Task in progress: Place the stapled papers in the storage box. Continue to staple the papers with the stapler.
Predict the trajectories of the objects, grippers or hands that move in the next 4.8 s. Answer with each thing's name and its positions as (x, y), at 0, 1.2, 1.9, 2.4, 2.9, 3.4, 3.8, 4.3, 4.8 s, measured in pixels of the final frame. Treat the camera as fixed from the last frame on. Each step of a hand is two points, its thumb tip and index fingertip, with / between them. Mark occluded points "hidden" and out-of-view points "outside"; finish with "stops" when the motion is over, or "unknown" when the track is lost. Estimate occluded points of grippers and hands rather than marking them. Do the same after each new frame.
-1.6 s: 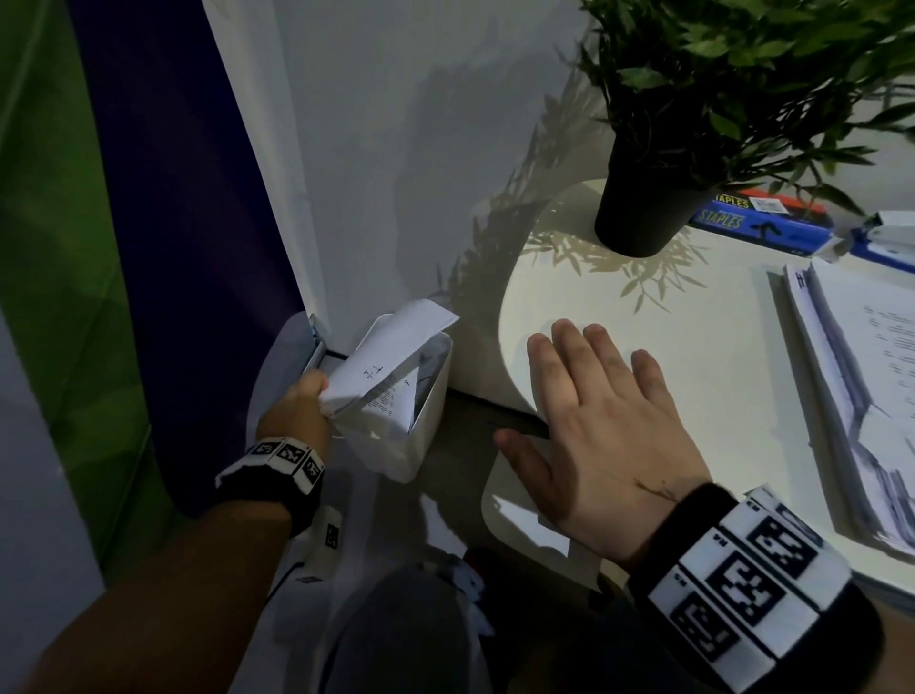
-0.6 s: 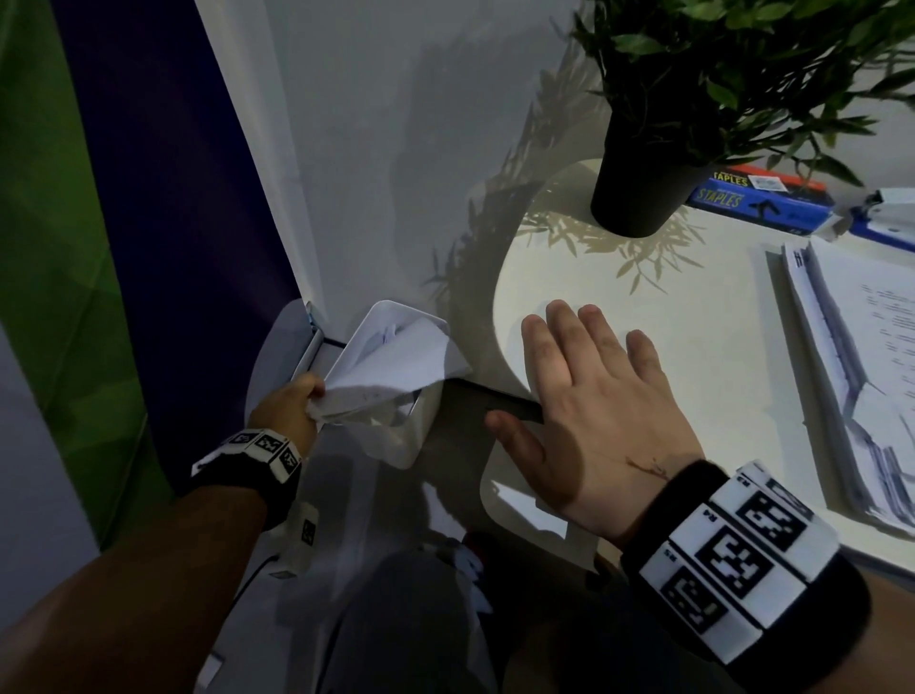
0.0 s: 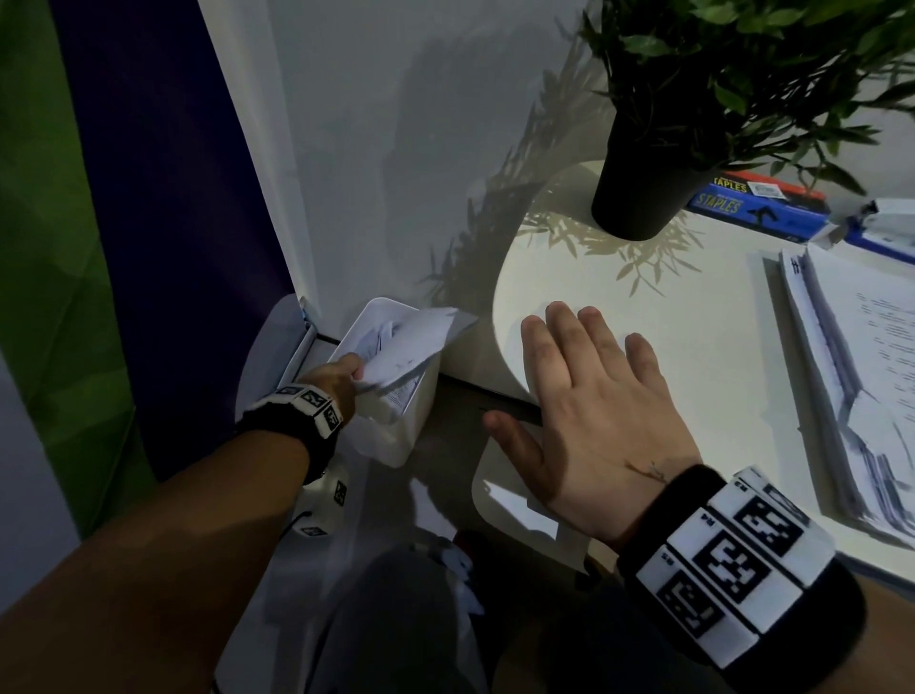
set of sheets printed with tables: (875, 351) (875, 351) (875, 351) (875, 351) (875, 351) (875, 351) (875, 351) (874, 397) (854, 395)
left hand: (345, 394)/(355, 381) (386, 385)/(380, 366) (392, 414)/(396, 396) (402, 406)/(392, 367) (552, 304)/(575, 279) outside/(865, 361) (896, 335)/(871, 348) outside outside
right hand: (494, 399)/(540, 341) (495, 402)/(544, 339) (494, 409)/(541, 341) (497, 413)/(539, 345) (546, 409)/(555, 346) outside outside outside outside

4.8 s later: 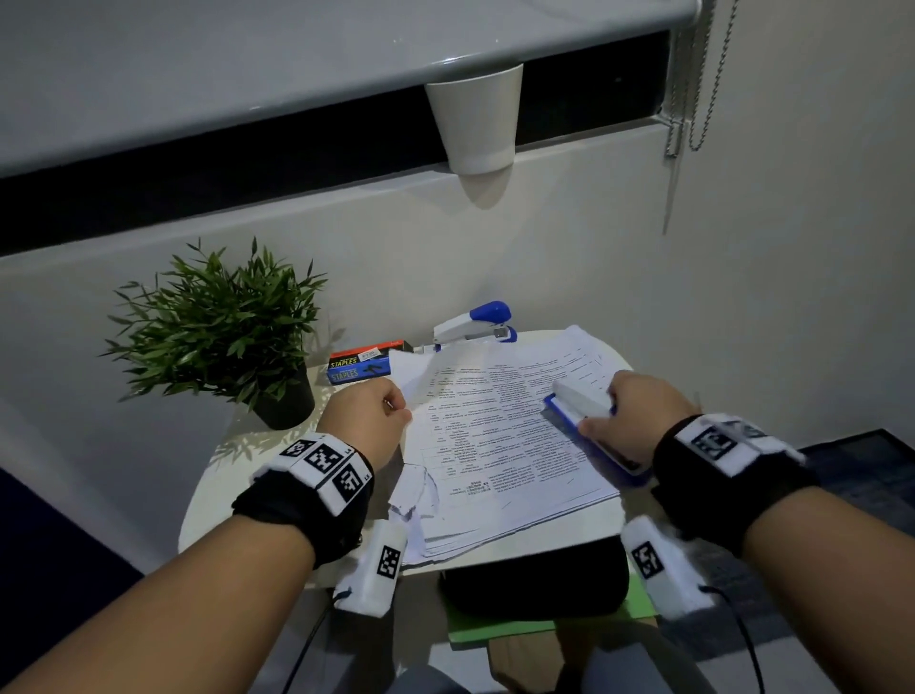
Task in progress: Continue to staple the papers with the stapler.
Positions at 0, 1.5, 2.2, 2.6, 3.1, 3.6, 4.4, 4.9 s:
set of sheets printed with tables: (493, 436) (489, 447) (518, 452) (523, 452) (539, 472) (533, 470) (508, 480) (508, 515)
blue and white stapler: (592, 426) (619, 454) (706, 276) (620, 282) (629, 286) (621, 278) (587, 396) (574, 440)
left hand: (405, 404)/(401, 407) (374, 443)/(377, 412) (389, 450)/(411, 419) (403, 453)/(423, 424) (408, 461)/(430, 431) (401, 463)/(423, 433) (369, 473)/(378, 438) (463, 424)/(482, 397)
right hand: (579, 419)/(610, 400) (584, 414)/(600, 422) (710, 215)/(719, 222) (601, 228)/(612, 228) (646, 195)/(626, 249) (654, 186)/(619, 241) (567, 404)/(573, 371) (548, 456)/(551, 398)

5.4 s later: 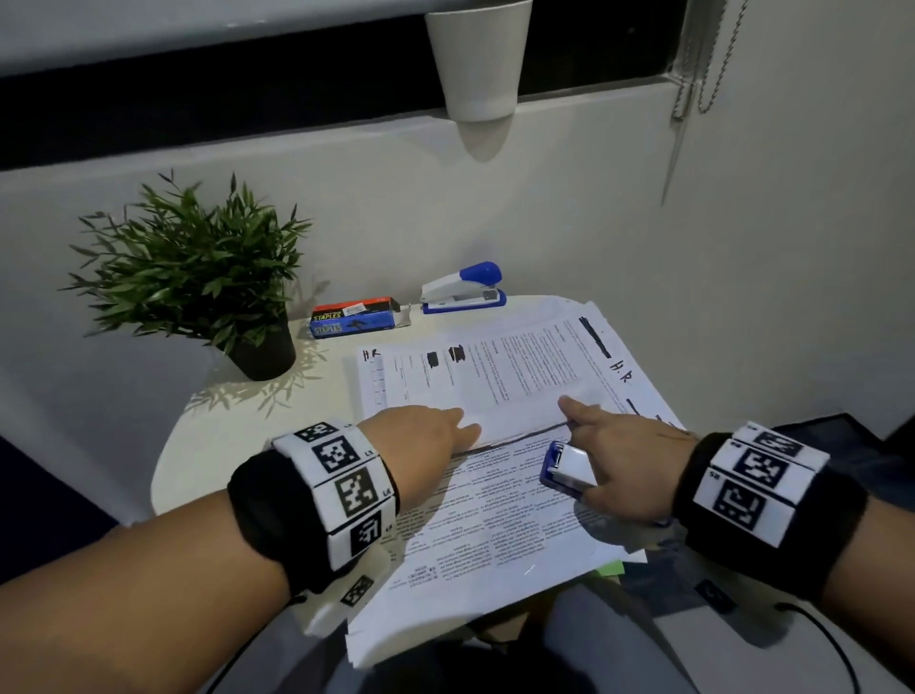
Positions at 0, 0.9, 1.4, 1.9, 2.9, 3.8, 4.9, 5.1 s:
set of sheets printed with tables: (486, 522) (504, 501) (496, 496) (486, 501) (459, 424) (429, 435) (475, 453) (479, 452)
blue and white stapler: (579, 474) (514, 267) (481, 316) (469, 307) (509, 471) (547, 422) (434, 281) (431, 285)
left hand: (414, 448)/(482, 418) (426, 383)/(415, 400) (447, 381)/(427, 370) (515, 379)/(464, 379) (401, 328)/(417, 322) (332, 359)/(327, 332) (483, 365)/(447, 327) (472, 352)/(445, 320)
right hand: (569, 488)/(568, 455) (480, 206)/(502, 223) (469, 235)/(462, 279) (480, 224)/(481, 288) (491, 483)/(524, 445) (483, 412)/(515, 400) (430, 198)/(441, 248) (425, 201)/(439, 252)

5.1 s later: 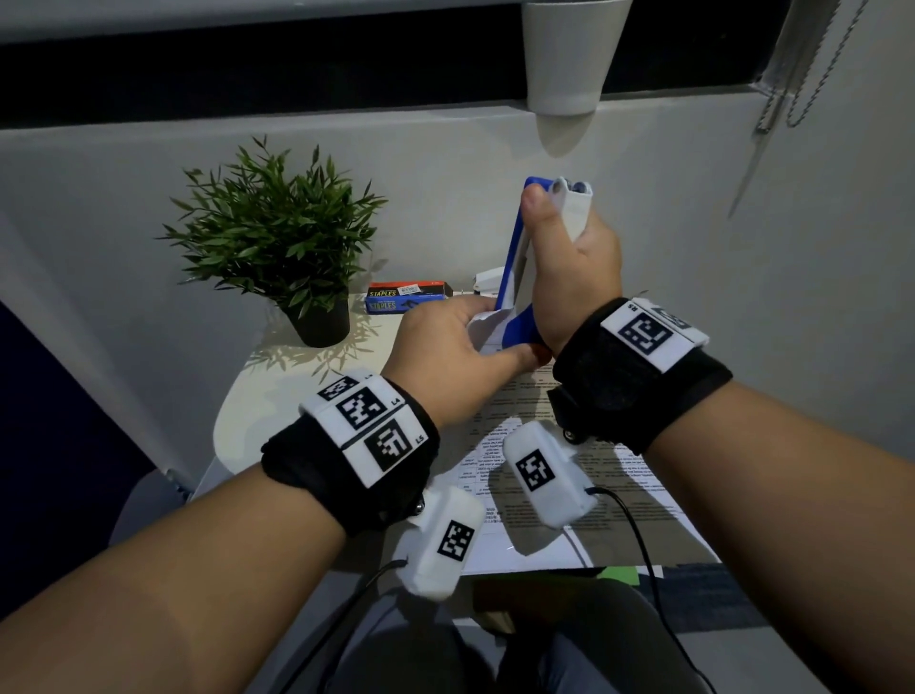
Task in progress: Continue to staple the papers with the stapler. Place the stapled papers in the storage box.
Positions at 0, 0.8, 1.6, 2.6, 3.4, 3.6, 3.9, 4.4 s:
set of sheets printed with tables: (540, 436) (500, 425) (487, 421) (167, 425) (161, 489) (195, 495) (191, 502) (220, 501)
blue and white stapler: (533, 265) (537, 451) (540, 440) (520, 404) stops
left hand: (546, 338)/(518, 305) (444, 386)/(469, 358) (389, 395)/(407, 383) outside (65, 476)/(86, 460) (135, 501)/(148, 491) (114, 510)/(133, 509) (164, 486)/(177, 477)
right hand: (528, 185)/(532, 237) (542, 467)/(532, 431) (546, 451)/(538, 426) (275, 401)/(282, 360) (184, 468)/(201, 408) (181, 470)/(200, 409) (165, 474)/(200, 412) (166, 475)/(202, 414)

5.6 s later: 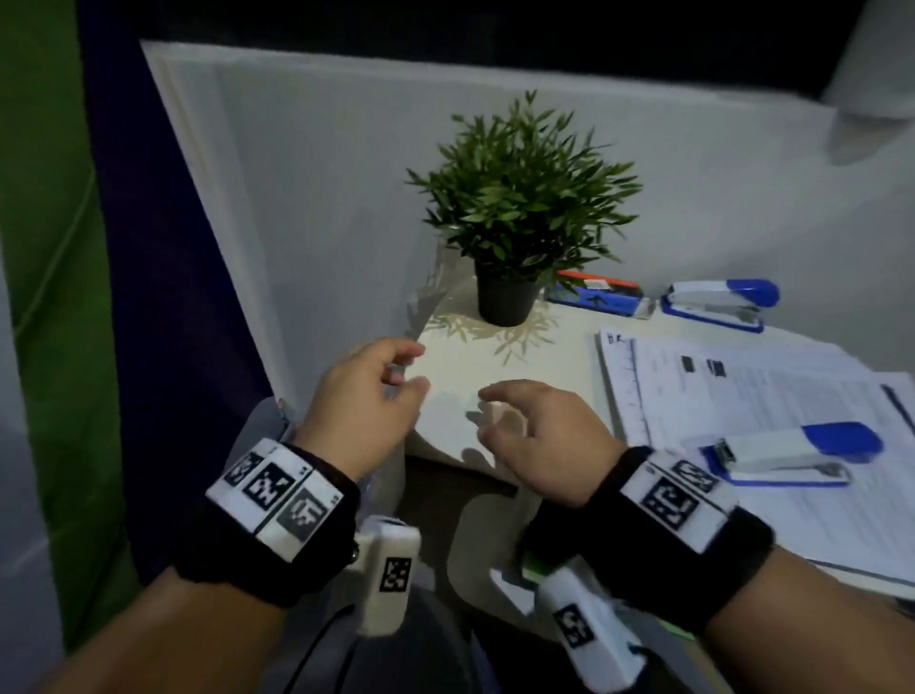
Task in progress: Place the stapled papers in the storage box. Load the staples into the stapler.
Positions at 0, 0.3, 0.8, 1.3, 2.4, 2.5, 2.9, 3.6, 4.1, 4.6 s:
blue and white stapler: (793, 455) (793, 455) (813, 428) (748, 305) (722, 317) stops
blue and white stapler: (719, 305) (719, 305) (719, 305) hidden (700, 288) (708, 289) (821, 255) (777, 441) (754, 424) (737, 420)
left hand: (419, 372)/(425, 345) (651, 453)/(613, 415) (691, 466)/(621, 402) (689, 463)/(622, 390) (697, 459)/(625, 421) (693, 463)/(625, 422) (693, 464)/(625, 403) (829, 447)/(813, 406) (824, 392)/(801, 367) (713, 356)/(755, 314)
right hand: (473, 424)/(468, 385) (797, 438)/(773, 377) (835, 435)/(801, 396) (779, 310)/(758, 288) (742, 299)/(737, 282) (752, 299)/(743, 284) (884, 251)/(868, 226) (811, 469)/(826, 425) (850, 489)/(812, 467) (824, 472)/(794, 460)

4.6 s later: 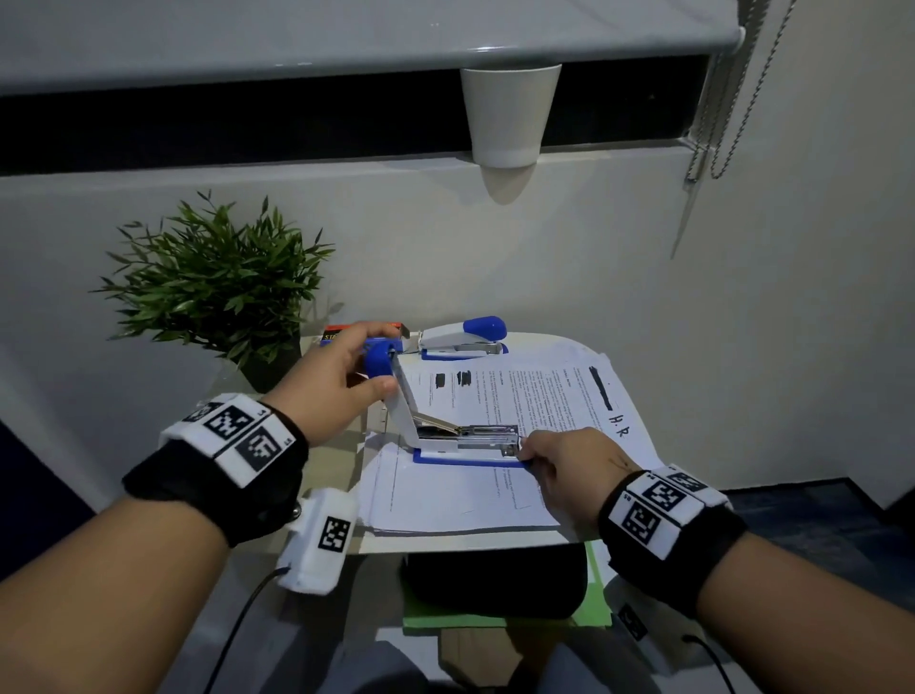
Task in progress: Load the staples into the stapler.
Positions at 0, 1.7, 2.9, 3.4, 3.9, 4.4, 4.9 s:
blue and white stapler: (443, 429) (442, 455) (458, 430) stops
red and blue staple box: (347, 332) (347, 332) hidden (420, 295) (457, 332) (463, 344) (480, 350)
left hand: (398, 383)/(409, 342) (416, 455)/(437, 439) unknown
right hand: (527, 450)/(514, 446) (515, 427)/(506, 424) (489, 332)/(480, 336) (486, 300)/(475, 300) (481, 318)/(483, 330) (473, 352)/(483, 348) (493, 335)/(488, 347)

